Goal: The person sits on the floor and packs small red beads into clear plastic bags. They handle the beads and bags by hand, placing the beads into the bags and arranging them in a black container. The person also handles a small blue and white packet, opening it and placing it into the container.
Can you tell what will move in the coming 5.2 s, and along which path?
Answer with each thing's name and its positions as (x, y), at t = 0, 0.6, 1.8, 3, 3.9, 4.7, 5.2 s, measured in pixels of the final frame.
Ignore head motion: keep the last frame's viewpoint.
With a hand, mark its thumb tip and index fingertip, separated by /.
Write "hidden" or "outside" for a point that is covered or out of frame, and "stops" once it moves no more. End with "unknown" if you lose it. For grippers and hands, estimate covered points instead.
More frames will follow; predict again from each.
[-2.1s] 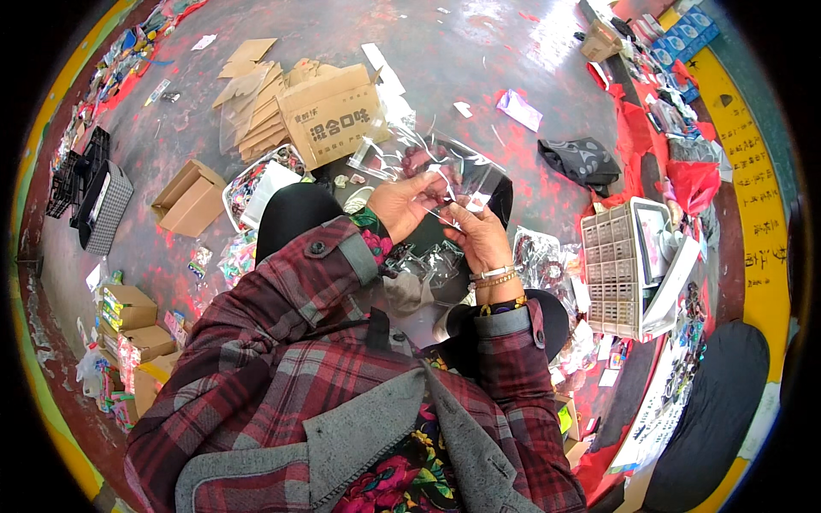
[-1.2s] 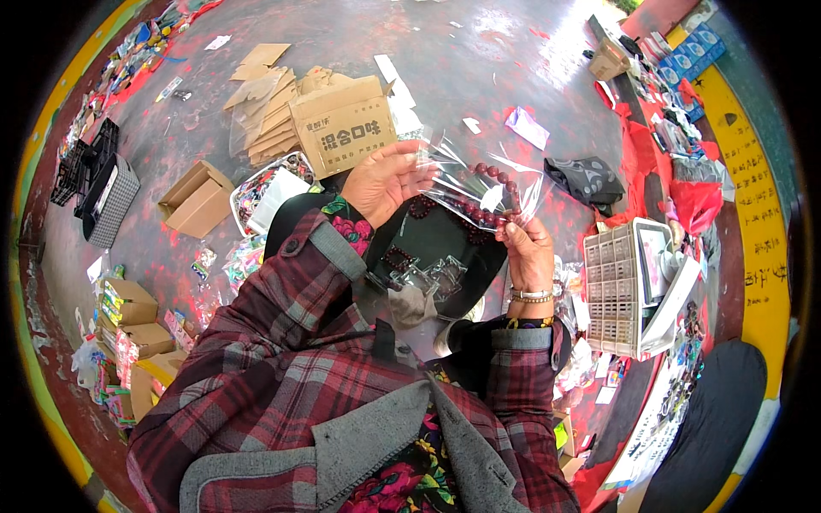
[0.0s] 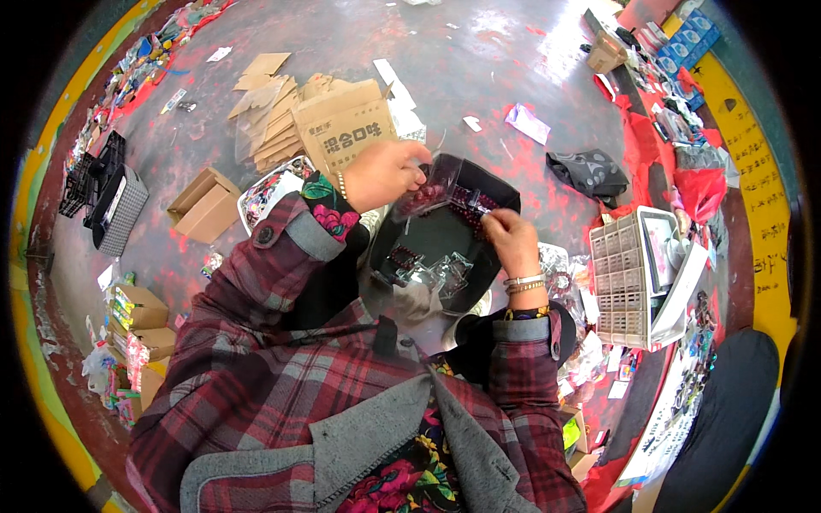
clear plastic bag with red bead bracelet: (439, 195) (442, 218) (465, 208) (471, 219) (460, 218) (460, 220) (457, 213)
left hand: (417, 171)/(427, 162) (432, 206)/(437, 196) (396, 160)/(411, 164) (425, 189)/(437, 201) (422, 203)/(423, 198) (434, 212)/(450, 197) (434, 209)/(447, 194)
right hand: (485, 218)/(487, 218) (445, 235)/(446, 225) (501, 222)/(492, 214) (511, 235)/(498, 219) (512, 241)/(498, 215) (498, 234)/(506, 225) (499, 230)/(502, 224)

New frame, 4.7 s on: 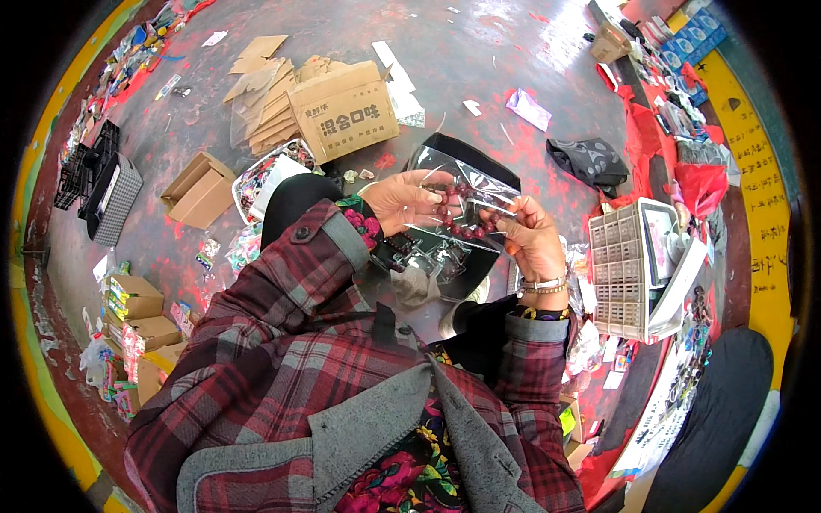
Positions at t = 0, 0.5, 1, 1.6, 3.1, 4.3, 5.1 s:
clear plastic bag with red bead bracelet: (462, 205) (458, 197) (469, 153) (487, 198) (474, 200) (464, 198) (471, 216)
left hand: (434, 196)/(451, 181) (435, 193)/(448, 178) (442, 164)/(447, 142) (447, 170)/(460, 167) (453, 161)/(478, 162) (450, 146)/(465, 145) (473, 208)/(487, 195)
right hand: (500, 221)/(508, 211) (501, 217)/(504, 210) (512, 176)/(489, 160) (535, 182)/(511, 175) (507, 187)/(499, 175) (512, 185)/(501, 182) (489, 210)/(491, 194)

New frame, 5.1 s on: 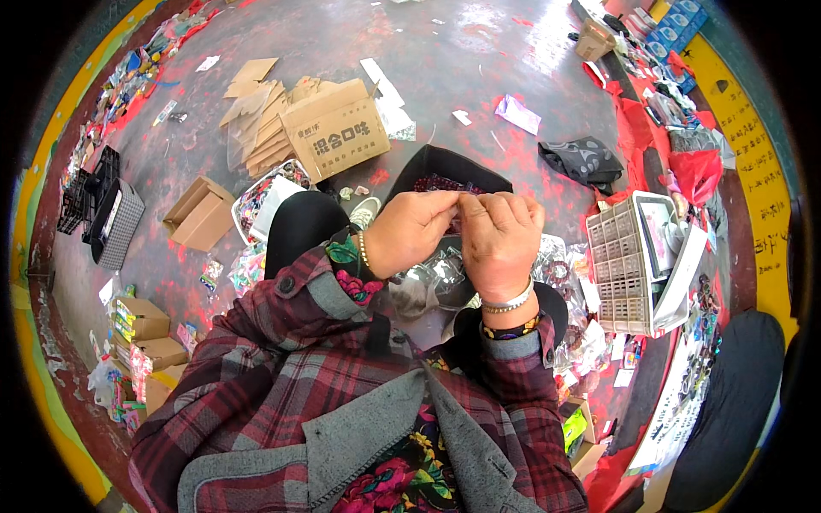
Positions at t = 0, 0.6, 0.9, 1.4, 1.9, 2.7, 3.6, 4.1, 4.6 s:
clear plastic bag with red bead bracelet: (454, 221) (461, 217) (462, 208) (429, 196) (412, 183) (414, 179) (416, 183) (423, 190) (441, 212)
thin clear adhesive backing strip: hidden hidden (518, 195) (544, 201) (547, 227) (509, 252) (507, 250) hidden hidden
left hand: (456, 213)/(469, 199) (455, 210)/(466, 201) (436, 190)/(452, 190) (389, 161)/(407, 164) (376, 156)/(391, 157) (378, 156)/(393, 157) (383, 160)/(397, 161) (391, 163)/(407, 164) (399, 176)/(418, 175)
right hand: (471, 213)/(470, 197) (482, 205)/(488, 205) (550, 190)/(551, 190) (584, 199)/(584, 199) (562, 207)/(561, 209) (522, 243)/(526, 248) (537, 233)/(540, 230) (556, 172)/(550, 176) (471, 203)/(469, 177)

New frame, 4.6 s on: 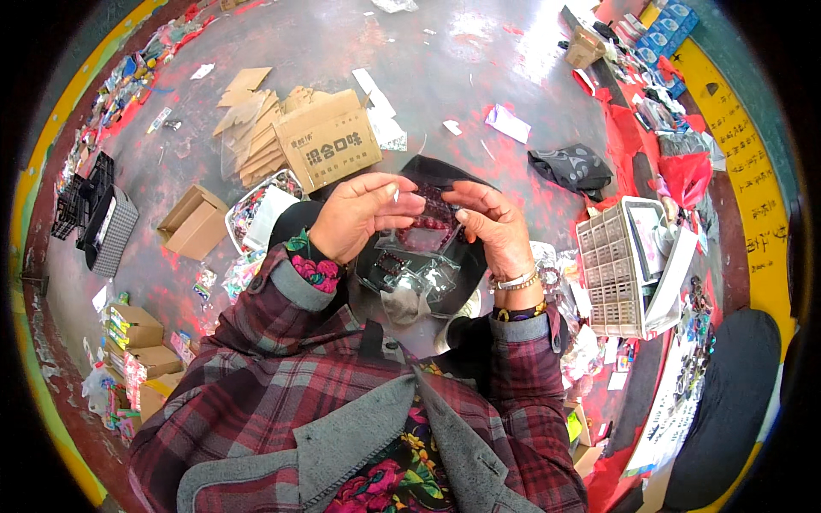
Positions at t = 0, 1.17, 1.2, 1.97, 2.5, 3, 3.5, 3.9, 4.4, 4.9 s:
clear plastic bag with red bead bracelet: (431, 221) (443, 223) (443, 223) (446, 248) (440, 238) (438, 221) (435, 245) (429, 255) (425, 241) (436, 221)
left hand: (390, 186)/(409, 185) (407, 195)/(422, 190) (407, 195)/(423, 190) (403, 202)/(423, 196) (408, 201)/(419, 193) (412, 207)/(419, 186) (428, 230)/(428, 217) (425, 226)/(425, 227) (406, 202)/(414, 207) (430, 238)/(435, 214)
right hand: (461, 212)/(458, 186) (475, 206)/(464, 202) (476, 207)/(465, 203) (494, 216)/(482, 208) (497, 219)/(478, 217) (493, 208)/(484, 185) (448, 236)/(457, 232) (442, 238)/(450, 236) (472, 231)/(471, 224) (446, 234)/(445, 228)

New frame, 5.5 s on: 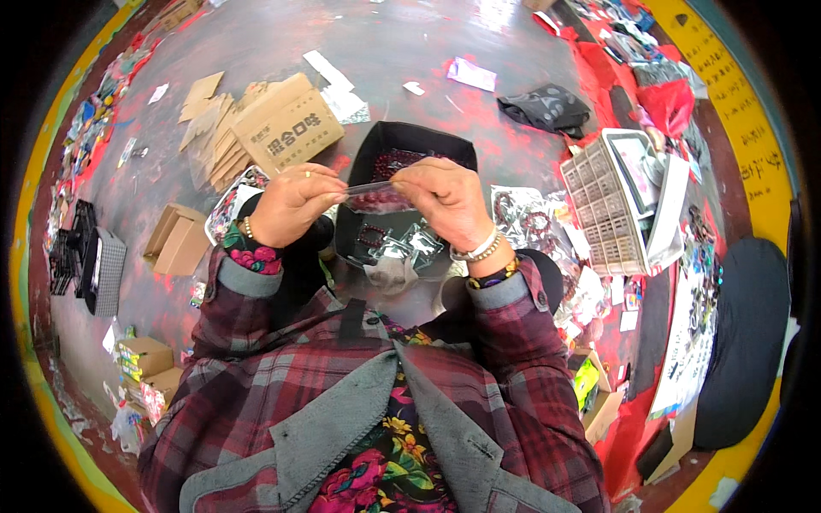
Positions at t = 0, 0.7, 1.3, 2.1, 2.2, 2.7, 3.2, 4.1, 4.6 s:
clear plastic bag with red bead bracelet: (380, 199) (397, 190) (346, 135) (407, 165) (434, 174) (413, 173) (402, 167) (382, 190) (384, 189)
left hand: (337, 198)/(340, 193) (371, 188)/(387, 182) (330, 153)/(337, 142) (364, 200)/(364, 196) (366, 199)/(366, 193) (362, 199)/(366, 196) (365, 194)/(375, 202) (350, 175)/(371, 178) (367, 186)/(383, 182)
right hand: (403, 185)/(402, 182) (457, 137)/(438, 143) (390, 173)/(384, 170) (444, 164)/(454, 167) (452, 170)/(459, 175) (434, 194)/(434, 194) (427, 166)/(425, 169) (414, 172)/(405, 176) (406, 178)/(397, 183)

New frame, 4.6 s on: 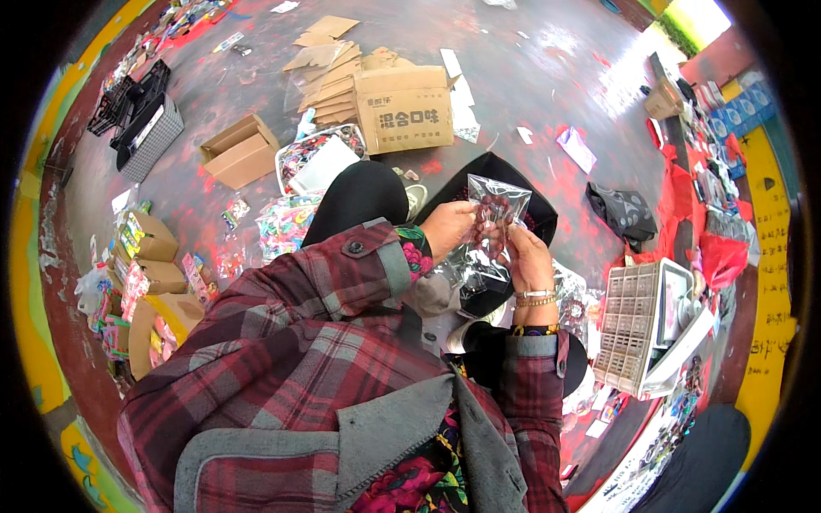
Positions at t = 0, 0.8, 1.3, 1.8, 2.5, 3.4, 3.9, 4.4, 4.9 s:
clear plastic bag with red bead bracelet: (491, 224) (633, 273) hidden hidden hidden hidden hidden hidden hidden
blue and white soft packet: (305, 124) (305, 124) (305, 124) (305, 124) (295, 133) (408, 64) (586, 229) (597, 255) (585, 243)
left hand: (481, 214)/(495, 218) (468, 213)/(473, 216) (410, 132)/(425, 133) (279, 140)/(279, 137) (292, 151)/(287, 150) (412, 79)/(417, 78) (576, 243)/(576, 245) (584, 254)/(586, 258) (580, 246)/(579, 249)
right hand: (513, 225)/(502, 224) (633, 287)/(632, 287) (576, 361)/(576, 365) (584, 294)/(581, 291) (554, 261)/(553, 265) (515, 214)/(514, 208) (586, 245)/(583, 245) (597, 268)/(595, 268) (587, 255)/(581, 256)

